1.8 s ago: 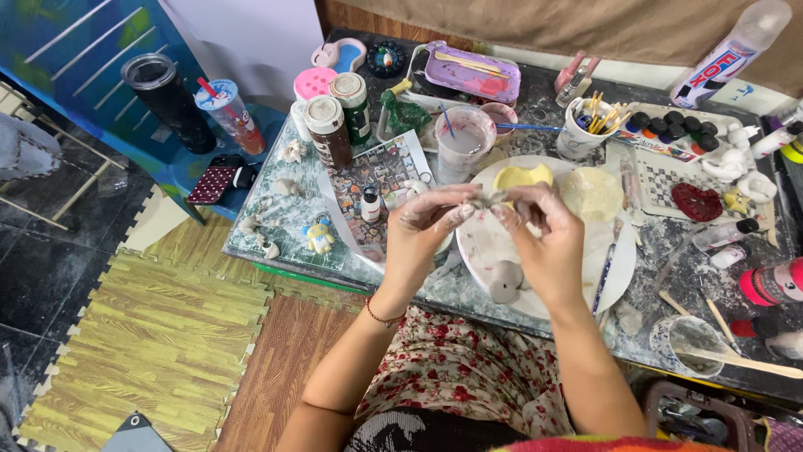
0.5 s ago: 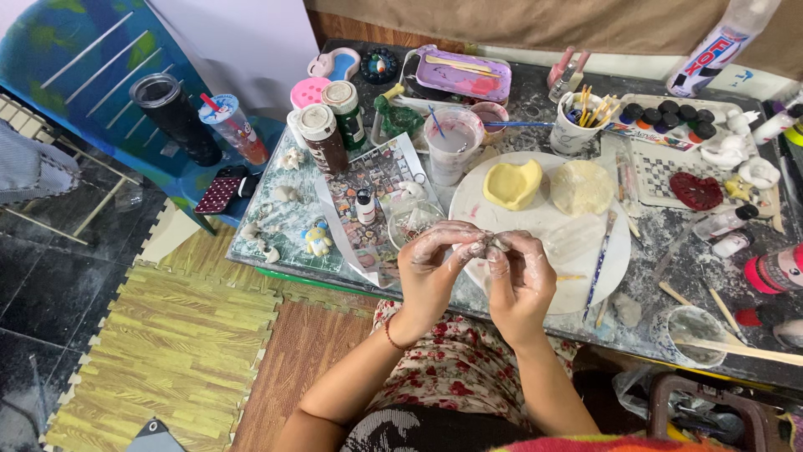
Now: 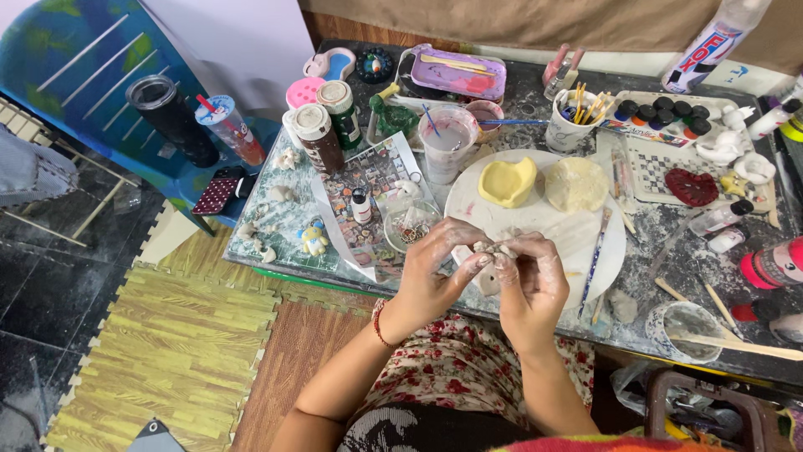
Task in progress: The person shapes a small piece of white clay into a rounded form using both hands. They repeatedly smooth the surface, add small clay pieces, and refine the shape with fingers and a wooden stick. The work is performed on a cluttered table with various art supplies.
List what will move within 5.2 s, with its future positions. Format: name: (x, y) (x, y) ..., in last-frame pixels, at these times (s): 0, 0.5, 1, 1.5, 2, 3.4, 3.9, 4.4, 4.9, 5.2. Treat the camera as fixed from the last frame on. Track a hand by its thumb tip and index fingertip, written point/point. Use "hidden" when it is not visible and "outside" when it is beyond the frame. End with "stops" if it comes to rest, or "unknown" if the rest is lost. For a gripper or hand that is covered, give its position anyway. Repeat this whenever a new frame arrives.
small grey-white clay lump: (494, 252) (487, 242) (499, 242) (492, 254) (498, 248) (501, 259) (497, 253) (502, 255) (478, 250) (470, 268)
left hand: (487, 260)/(481, 240) (477, 249)/(478, 233) (484, 253)/(484, 235) (486, 262)/(483, 244) (482, 265)/(488, 255) (494, 263)/(499, 257) (493, 255)/(498, 249) (493, 256)/(498, 246) (469, 247)/(473, 250) (473, 282)/(471, 271)
right hand: (499, 259)/(510, 248) (496, 255)/(504, 239) (508, 248)/(512, 239) (494, 262)/(500, 245) (500, 253)/(501, 236) (510, 266)/(518, 249) (499, 267)/(499, 248) (500, 270)/(531, 245) (497, 262)/(491, 234) (482, 281)/(477, 261)

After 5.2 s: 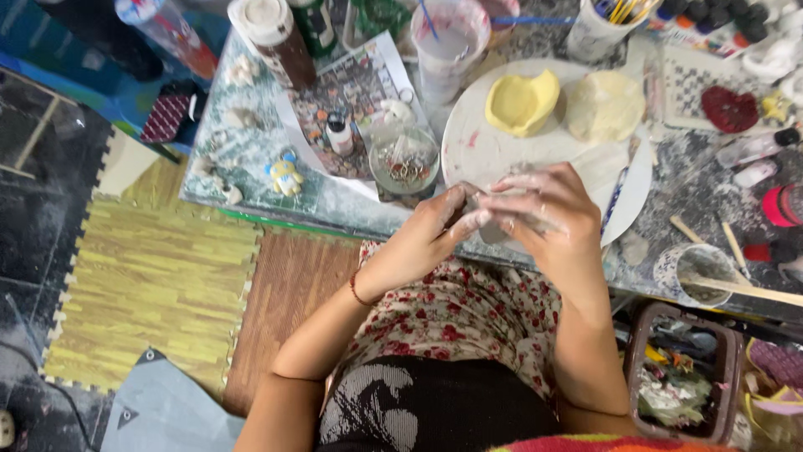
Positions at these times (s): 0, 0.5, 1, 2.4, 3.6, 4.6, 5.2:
small grey-white clay lump: (479, 203) (461, 241) (443, 265) (488, 184) (494, 191) (506, 210) (506, 219)
left hand: (481, 220)/(478, 205) (461, 256)/(465, 243) (432, 264)/(432, 247) (469, 201)/(485, 176) (478, 199)/(503, 197) (500, 221)/(508, 207) (497, 227)/(510, 218)
right hand: (493, 218)/(490, 196) (474, 264)/(473, 240) (455, 285)/(460, 278) (509, 205)/(514, 188) (501, 209)/(503, 177) (520, 227)/(522, 194) (505, 247)/(510, 200)

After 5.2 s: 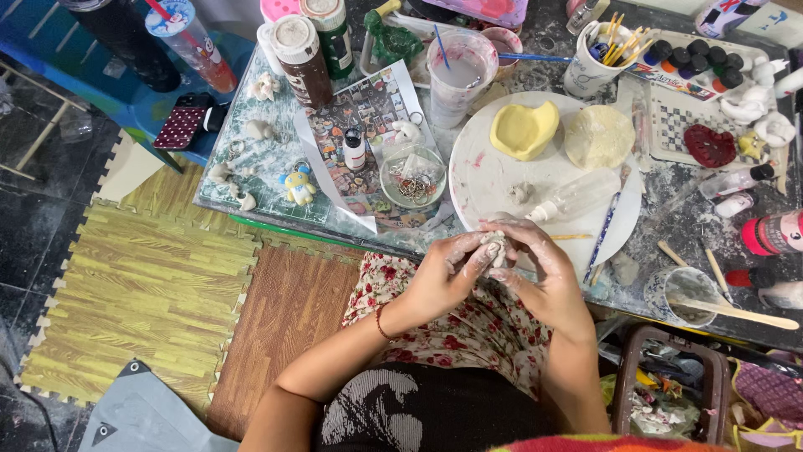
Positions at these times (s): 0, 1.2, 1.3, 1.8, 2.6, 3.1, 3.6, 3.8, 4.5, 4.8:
small grey-white clay lump: (496, 247) (472, 230) (471, 230) (482, 227) (488, 232) (484, 232) (476, 216) (475, 211) (468, 210) (465, 217)
left hand: (487, 255)/(500, 247) (465, 245)/(471, 218) (466, 241)/(471, 220) (461, 232)/(486, 230) (473, 247)/(488, 223) (473, 243)/(476, 224) (464, 220)/(476, 205) (458, 215)/(478, 208) (459, 220)/(470, 206) (456, 222)/(462, 208)
right hand: (495, 274)/(499, 230) (488, 235)/(495, 218) (489, 232)/(495, 213) (497, 224)/(508, 208) (499, 234)/(508, 219) (497, 243)/(499, 225) (491, 207)/(488, 191) (489, 201)/(488, 189) (478, 227)/(481, 217) (474, 240)/(491, 203)

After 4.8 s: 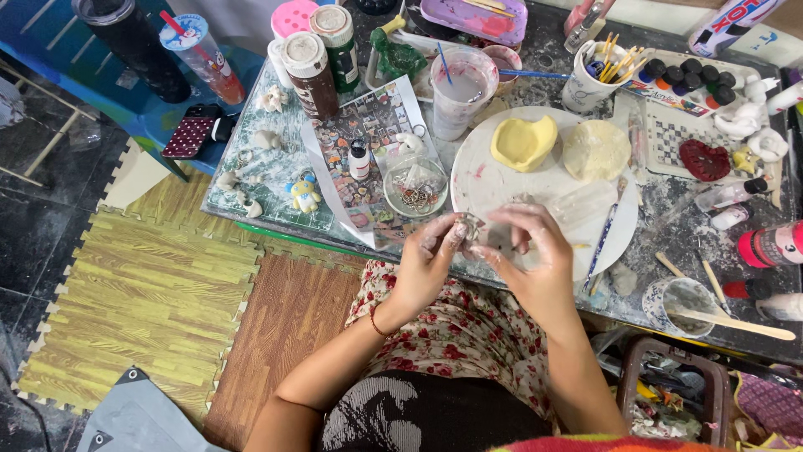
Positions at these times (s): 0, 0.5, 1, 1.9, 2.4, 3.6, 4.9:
small grey-white clay lump: (468, 227) (474, 235) (463, 201) (434, 162) (432, 166) (492, 254) (535, 291)
left hand: (459, 232)/(465, 218) (466, 249)/(470, 222) (455, 206)/(463, 192) (429, 165)/(437, 156) (425, 173)/(432, 155) (471, 260)/(478, 248) (523, 299)/(529, 288)
right hand: (477, 249)/(494, 214) (479, 248)/(485, 222) (483, 199)/(484, 184) (464, 64)/(471, 54) (461, 73)/(466, 64) (486, 290)/(492, 236) (535, 292)/(538, 295)

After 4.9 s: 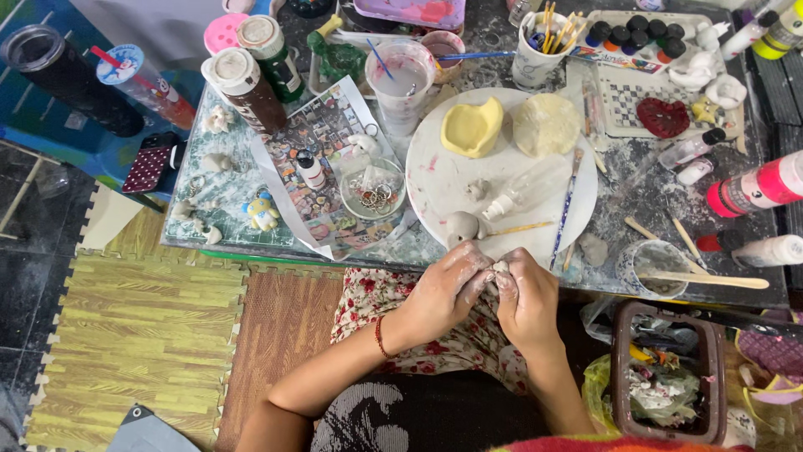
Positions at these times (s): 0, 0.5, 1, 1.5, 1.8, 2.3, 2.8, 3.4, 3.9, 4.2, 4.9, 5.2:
small grey-white clay lump: (498, 269) (505, 268) (513, 278) (509, 299) (499, 290) (500, 295) (505, 296) (503, 291) (507, 291) (519, 284) (501, 281) (494, 278)
left hand: (487, 279)/(491, 267) (480, 285)/(492, 258) (489, 298)/(508, 244) (503, 314)/(514, 253) (498, 314)/(508, 274) (491, 295)/(489, 281) (486, 325)/(502, 270) (499, 313)/(513, 278) (493, 308)/(502, 243) (496, 292)/(492, 234) (502, 281)/(502, 281) (478, 271)/(497, 278)
right hand: (498, 270)/(503, 272) (504, 279)/(515, 262) (508, 275)/(505, 276) (520, 284)/(502, 302) (523, 298)/(490, 301) (503, 293)/(465, 273) (512, 296)/(485, 300) (521, 303)/(492, 286) (520, 289)/(499, 302) (528, 291)/(501, 281) (510, 293)/(510, 230) (474, 300)/(497, 258)

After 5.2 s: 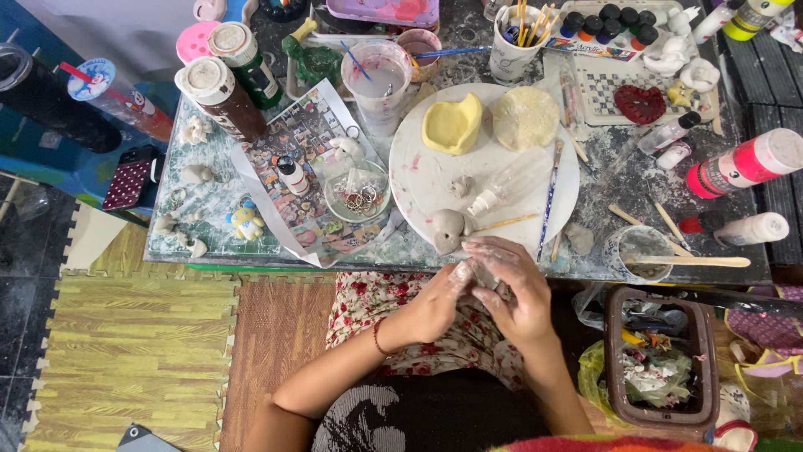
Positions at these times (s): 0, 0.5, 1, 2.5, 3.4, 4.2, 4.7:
left hand: (466, 265)/(486, 270) (470, 282)/(489, 272) (483, 281)/(494, 275) (460, 197)/(515, 127) (481, 258)/(510, 159) (486, 285)/(505, 170) (513, 250)/(553, 155)
right hand: (462, 294)/(482, 251) (474, 282)/(486, 264) (463, 310)/(485, 249) (481, 276)/(567, 210) (622, 237)/(585, 151) (578, 209)/(559, 164) (733, 236)/(775, 231)

